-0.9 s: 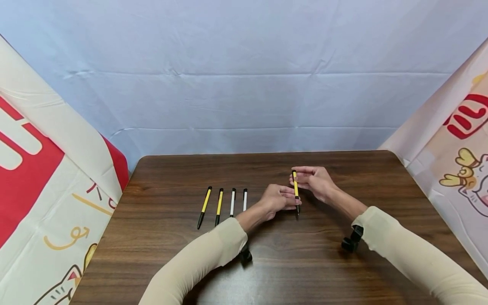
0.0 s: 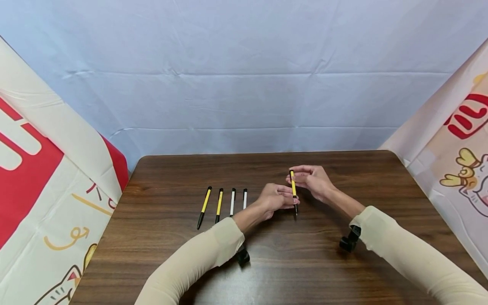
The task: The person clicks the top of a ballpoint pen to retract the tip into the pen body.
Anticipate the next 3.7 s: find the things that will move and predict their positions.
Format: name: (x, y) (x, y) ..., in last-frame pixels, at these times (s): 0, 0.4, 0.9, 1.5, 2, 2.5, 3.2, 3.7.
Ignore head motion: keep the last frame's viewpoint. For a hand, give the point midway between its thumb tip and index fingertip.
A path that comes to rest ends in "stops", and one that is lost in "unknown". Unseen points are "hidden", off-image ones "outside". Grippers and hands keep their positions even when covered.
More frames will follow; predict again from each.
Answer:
yellow ballpoint pen: (294, 191) (293, 192) (290, 192) (280, 196) (271, 201) (264, 205) (260, 209) (260, 211)
left hand: (302, 196) (301, 196) (298, 198) (288, 204) (278, 208) (271, 213) (267, 220) (266, 221)
right hand: (297, 172) (297, 173) (295, 172) (286, 177) (277, 182) (269, 186) (264, 191) (265, 194)

